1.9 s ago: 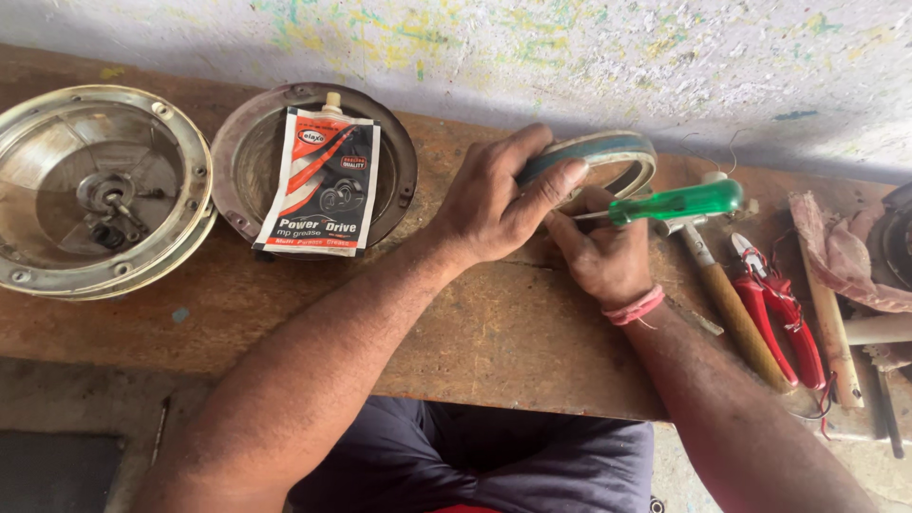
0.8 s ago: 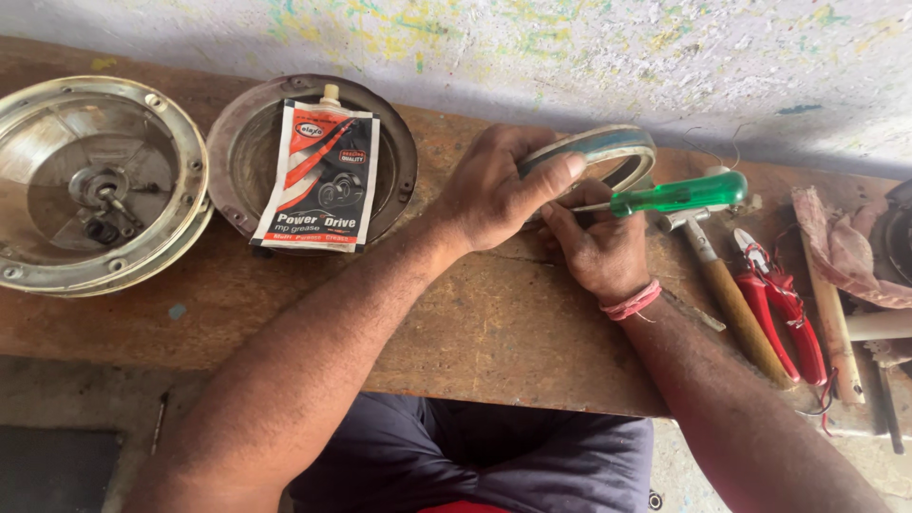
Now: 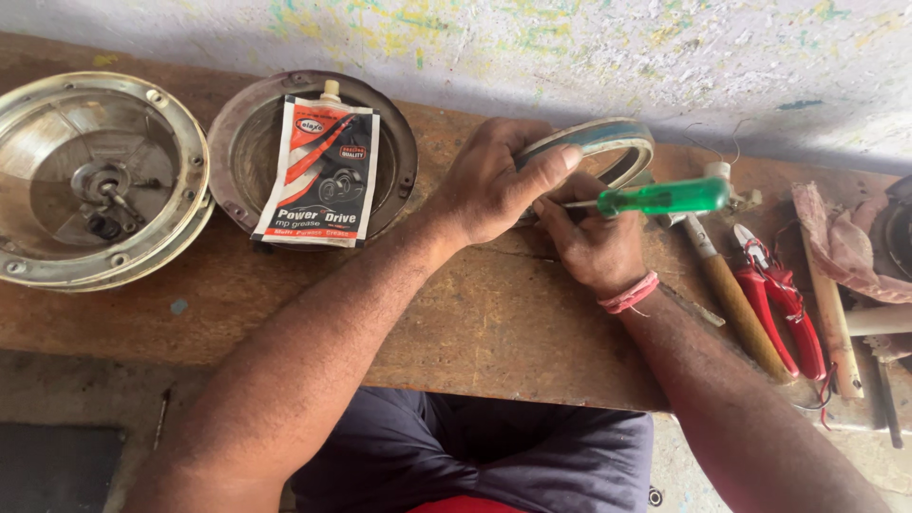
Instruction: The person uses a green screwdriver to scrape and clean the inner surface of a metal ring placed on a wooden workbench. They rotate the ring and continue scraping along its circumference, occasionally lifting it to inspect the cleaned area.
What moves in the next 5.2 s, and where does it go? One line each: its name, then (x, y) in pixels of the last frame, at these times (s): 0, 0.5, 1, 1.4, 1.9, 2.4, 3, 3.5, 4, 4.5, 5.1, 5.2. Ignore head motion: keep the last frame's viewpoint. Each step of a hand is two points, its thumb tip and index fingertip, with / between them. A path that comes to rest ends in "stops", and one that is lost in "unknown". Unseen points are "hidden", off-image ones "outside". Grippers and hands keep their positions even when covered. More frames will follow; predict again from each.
green-handled screwdriver: (614, 201) (609, 198) (606, 195) (804, 190) (727, 185) (793, 200) (626, 227) (625, 215) (623, 224) stops
metal ring with blue band: (580, 171) (577, 172) (575, 171) (569, 169) (573, 182) (554, 174) (575, 168) (580, 162) stops
left hand: (573, 161)/(558, 184) (568, 161)/(547, 187) (560, 160)/(539, 188) (555, 162)/(539, 182) (560, 171)/(551, 185) (555, 150)/(514, 172) (564, 132)/(541, 168) (580, 134)/(551, 167) (590, 135)/(573, 162) (588, 133)/(574, 155) (582, 129)/(552, 167) (583, 130)/(556, 165)
right hand: (539, 204)/(546, 204) (536, 200)/(543, 200) (537, 206)/(548, 208) (723, 144)/(706, 158) (679, 152)/(645, 166) (724, 145)/(696, 168) (556, 222)/(554, 212) (552, 216)/(552, 200) (554, 216)/(556, 200) (553, 212)/(551, 199) (548, 208)/(550, 197) (545, 210)/(547, 200)

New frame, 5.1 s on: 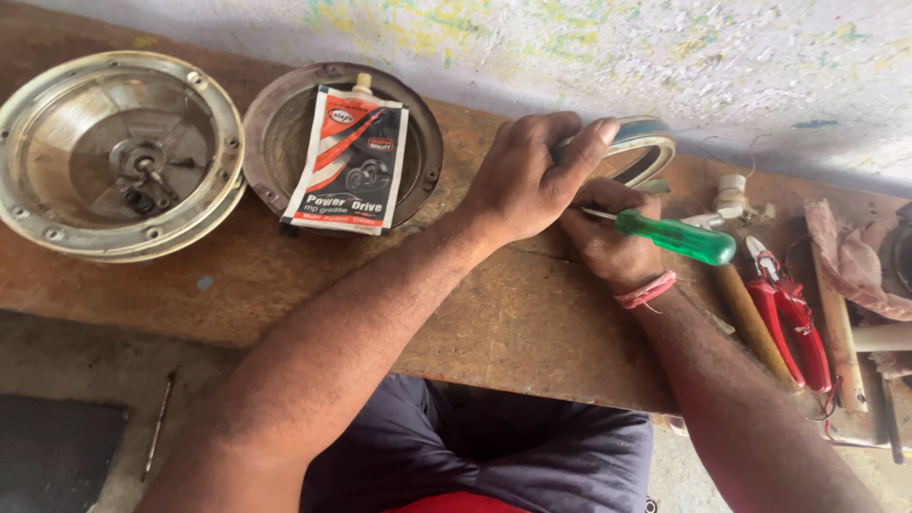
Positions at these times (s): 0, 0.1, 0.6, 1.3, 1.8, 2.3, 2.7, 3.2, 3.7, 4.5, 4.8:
green-handled screwdriver: (631, 222) (633, 225) (663, 236) (652, 78) (574, 111) (414, 53) (504, 231) (473, 195) (487, 206) stops
metal ring with blue band: (604, 167) (606, 171) (599, 172) (596, 173) (571, 168) (573, 155) (570, 152) (561, 155) stops
left hand: (608, 134)/(574, 170) (610, 134)/(578, 168) (598, 132)/(553, 168) (589, 125)/(587, 129) (559, 99)/(559, 103) (420, 59)/(441, 29) (530, 249)/(525, 232) (515, 207)/(517, 196) (525, 208)/(524, 197) (525, 205)/(525, 197) (518, 203)/(522, 199)
right hand: (565, 210)/(568, 201) (562, 213)/(565, 203) (580, 231)/(588, 230) (630, 117)/(641, 126) (594, 131)/(602, 120) (612, 132)/(634, 115) (594, 140)/(621, 123) (580, 150)/(592, 149) (575, 152)/(585, 156) (566, 157)/(576, 160) (567, 156)/(576, 160)

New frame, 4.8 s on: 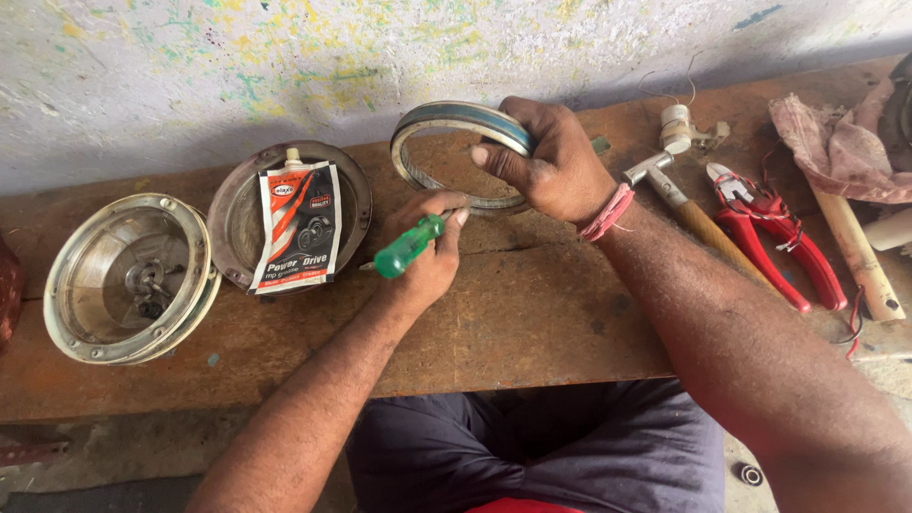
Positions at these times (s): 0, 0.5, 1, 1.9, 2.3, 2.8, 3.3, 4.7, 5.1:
green-handled screwdriver: (430, 227) (420, 201) (430, 195) (418, 198) (428, 192) (435, 186) stops
left hand: (464, 209)/(465, 205) (469, 200)/(457, 202) (473, 191)/(456, 200) stops

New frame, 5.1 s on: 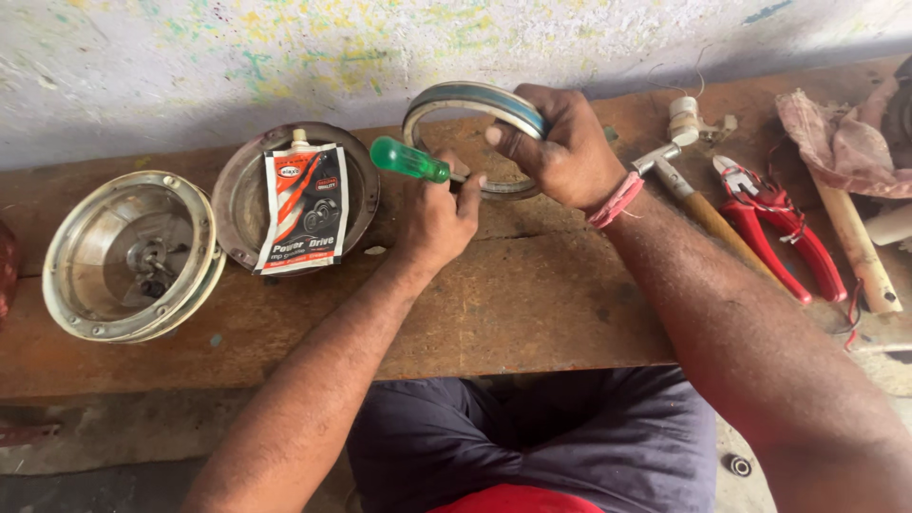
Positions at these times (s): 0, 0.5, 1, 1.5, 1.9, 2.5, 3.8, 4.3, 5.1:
right hand: (490, 135)/(508, 143) (494, 129)/(512, 139) (492, 133)/(510, 140) (492, 132)/(512, 140) (490, 134)/(509, 141) (491, 133)/(507, 140) (519, 116)/(525, 103) (505, 146)/(524, 119) (489, 143)/(505, 149)

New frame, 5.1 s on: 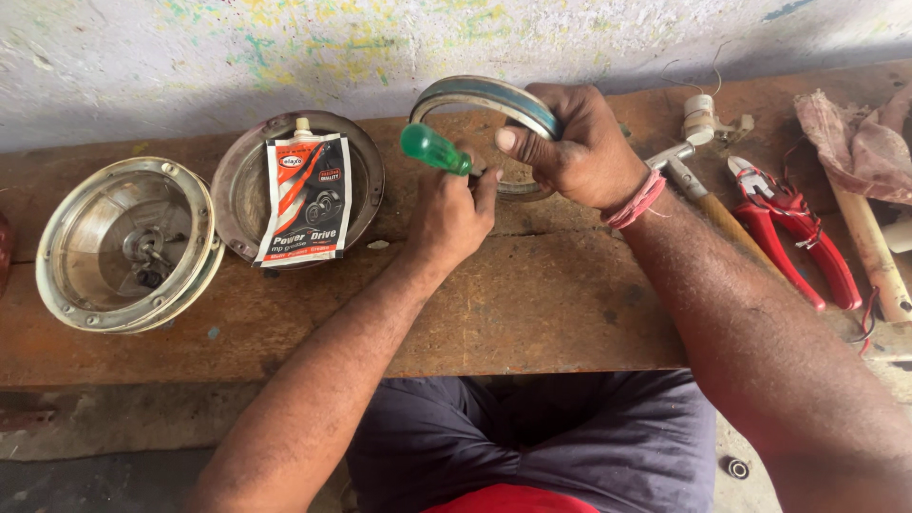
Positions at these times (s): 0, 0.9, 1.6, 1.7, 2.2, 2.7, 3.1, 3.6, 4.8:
green-handled screwdriver: (460, 164) (450, 166) (459, 157) (462, 166) (441, 166) (441, 165) (452, 156) (456, 160) (454, 165)
right hand: (499, 137)/(515, 144) (501, 135)/(515, 143) (500, 132)/(516, 140) (501, 134)/(515, 141) (513, 133)/(517, 146) (501, 134)/(512, 138) (501, 133)/(512, 140) (501, 133)/(515, 141) (513, 120)/(525, 133)

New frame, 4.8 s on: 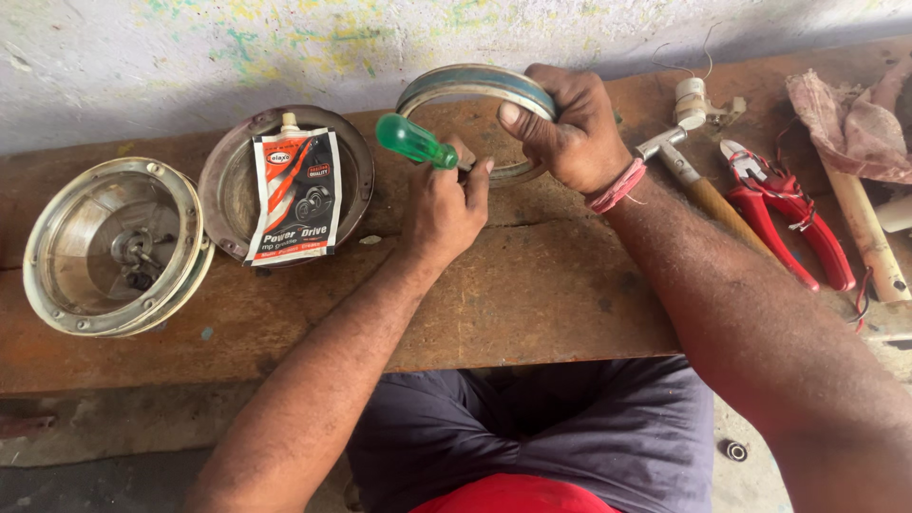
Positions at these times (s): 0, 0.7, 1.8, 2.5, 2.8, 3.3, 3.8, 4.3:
green-handled screwdriver: (445, 157) (452, 146) (449, 143) (374, 290) (365, 279) (364, 257) (364, 257) hidden
metal ring with blue band: (475, 123) (474, 122) (471, 125) (478, 121) (487, 120) (489, 130) (470, 104) (459, 131)
left hand: (491, 162)/(474, 166) (491, 160)/(476, 161) (489, 161)/(479, 165) (364, 327)/(352, 314) (335, 317)/(322, 305) (405, 221)/(370, 172) (464, 64)/(431, 71) (475, 96)/(391, 26)
right hand: (502, 109)/(515, 122) (498, 110)/(512, 122) (497, 113)/(513, 127) (510, 103)/(516, 108) (513, 95)/(521, 100) (514, 97)/(522, 103) (449, 254)/(434, 241) (400, 299)/(366, 245)

